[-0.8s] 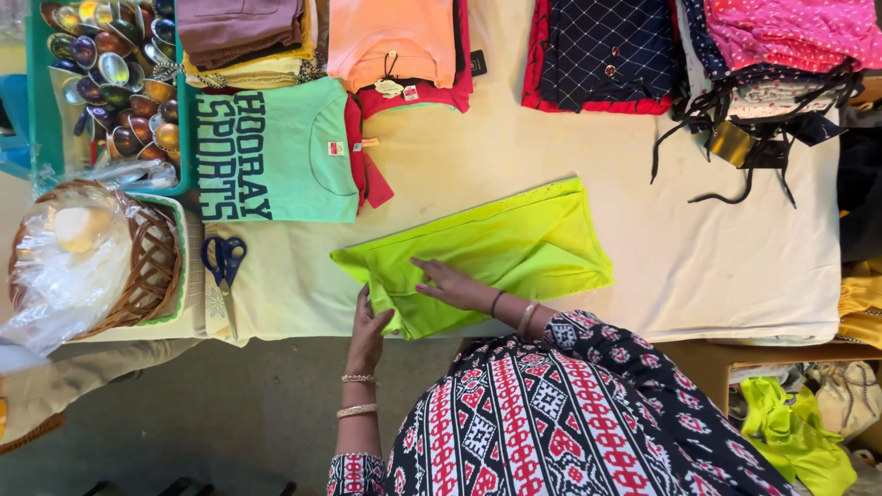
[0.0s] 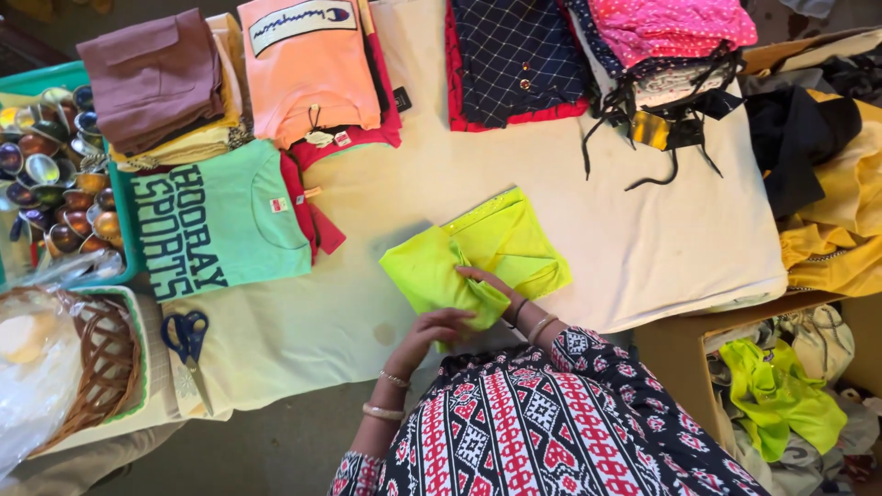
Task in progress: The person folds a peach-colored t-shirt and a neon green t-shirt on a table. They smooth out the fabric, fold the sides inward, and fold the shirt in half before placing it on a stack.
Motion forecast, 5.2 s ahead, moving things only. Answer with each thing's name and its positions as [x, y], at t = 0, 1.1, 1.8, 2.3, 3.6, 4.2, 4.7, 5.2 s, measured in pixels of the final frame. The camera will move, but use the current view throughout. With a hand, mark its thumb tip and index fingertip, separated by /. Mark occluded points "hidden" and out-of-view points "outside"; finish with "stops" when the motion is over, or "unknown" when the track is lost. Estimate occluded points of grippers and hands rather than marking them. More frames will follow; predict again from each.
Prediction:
neon green t-shirt: [475, 265] [489, 261] [489, 261] [485, 262] [479, 254] [473, 266] [476, 274] [491, 280]
left hand: [450, 339]/[465, 314] [448, 286]/[438, 269] [434, 256]/[424, 244] [472, 292]/[458, 255] [512, 325]/[513, 288] [496, 294]/[489, 264] [462, 273]/[428, 242] [438, 278]/[425, 262]
right hand: [460, 267]/[450, 281] [531, 252]/[535, 214] [550, 271]/[557, 233] [517, 215]/[513, 191] [530, 296]/[528, 258] [528, 255]/[518, 237] [487, 227]/[495, 192] [506, 247]/[493, 214]

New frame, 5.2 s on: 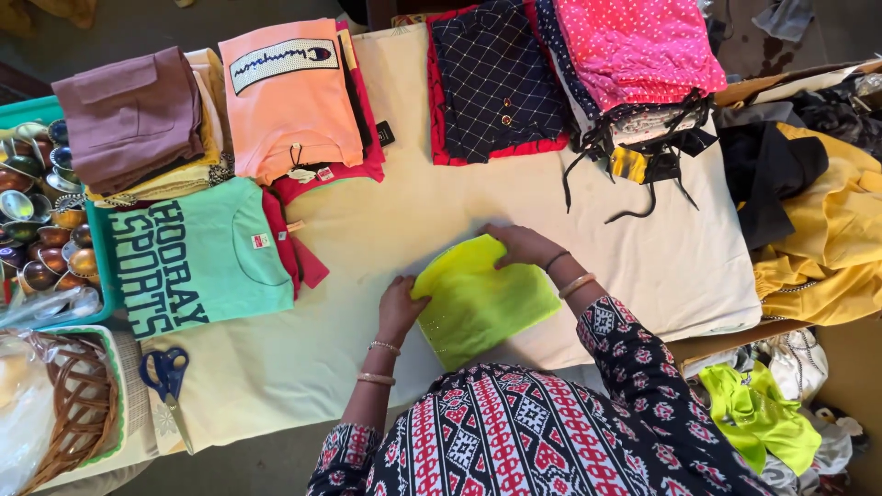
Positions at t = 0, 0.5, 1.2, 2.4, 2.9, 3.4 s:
neon green t-shirt: [482, 299] [457, 239] [451, 233] [456, 244] [469, 180] [501, 95]
left hand: [429, 299]/[416, 284] [404, 260]/[404, 247] [408, 310]/[409, 297] [424, 273]/[398, 238] [411, 166]/[445, 134] [465, 58]/[485, 17]
right hand: [496, 268]/[483, 235] [506, 227]/[501, 207] [553, 268]/[540, 262] [485, 228]/[486, 209] [508, 208]/[507, 187] [503, 142]/[523, 132]

